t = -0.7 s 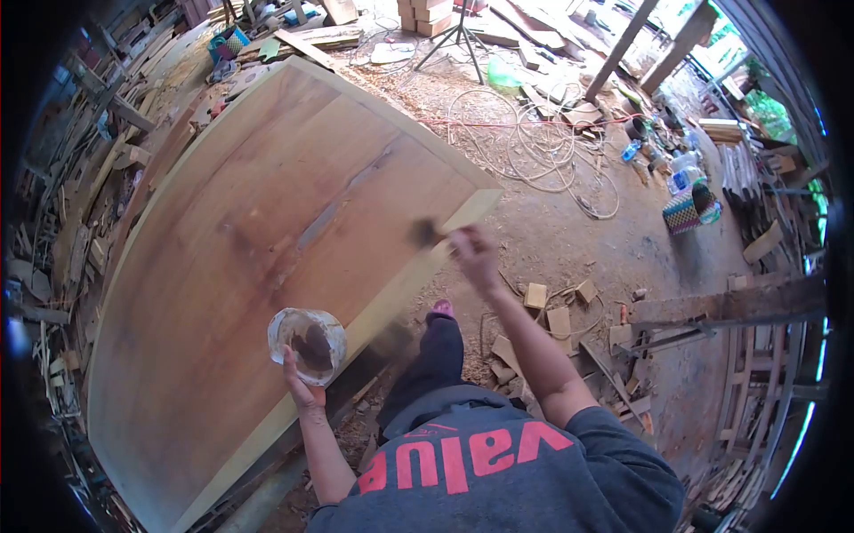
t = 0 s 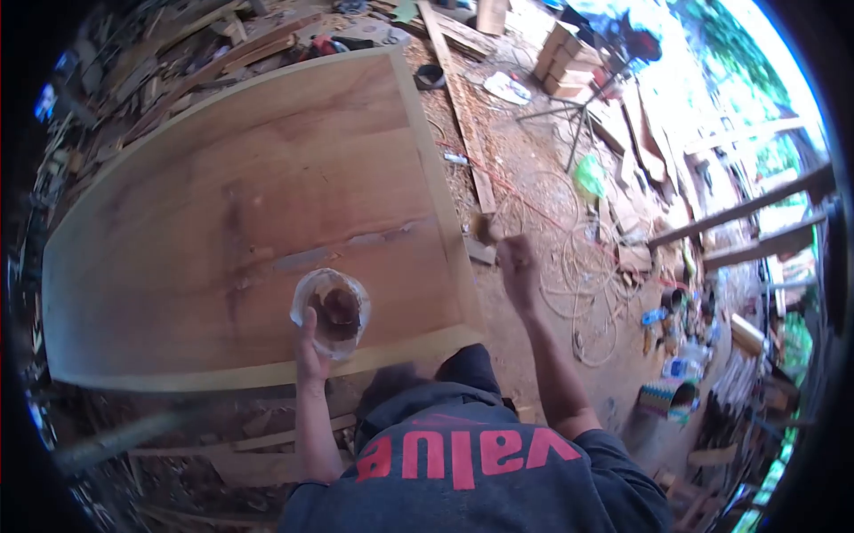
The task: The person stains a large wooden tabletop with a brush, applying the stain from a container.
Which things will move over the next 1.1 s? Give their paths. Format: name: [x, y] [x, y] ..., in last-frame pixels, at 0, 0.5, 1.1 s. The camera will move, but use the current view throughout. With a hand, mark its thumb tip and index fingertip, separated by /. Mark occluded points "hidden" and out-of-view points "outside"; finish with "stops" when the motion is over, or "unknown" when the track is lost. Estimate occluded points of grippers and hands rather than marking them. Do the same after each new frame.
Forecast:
clear plastic stain container: [331, 310] [404, 317] [389, 318]
paintbrush with wooden handle: [491, 231] [504, 193] [434, 147]
left hand: [307, 312]/[315, 297] [387, 332]/[376, 320] [377, 341]/[367, 322]
right hand: [498, 252]/[498, 250] [512, 207]/[513, 207] [453, 151]/[455, 152]

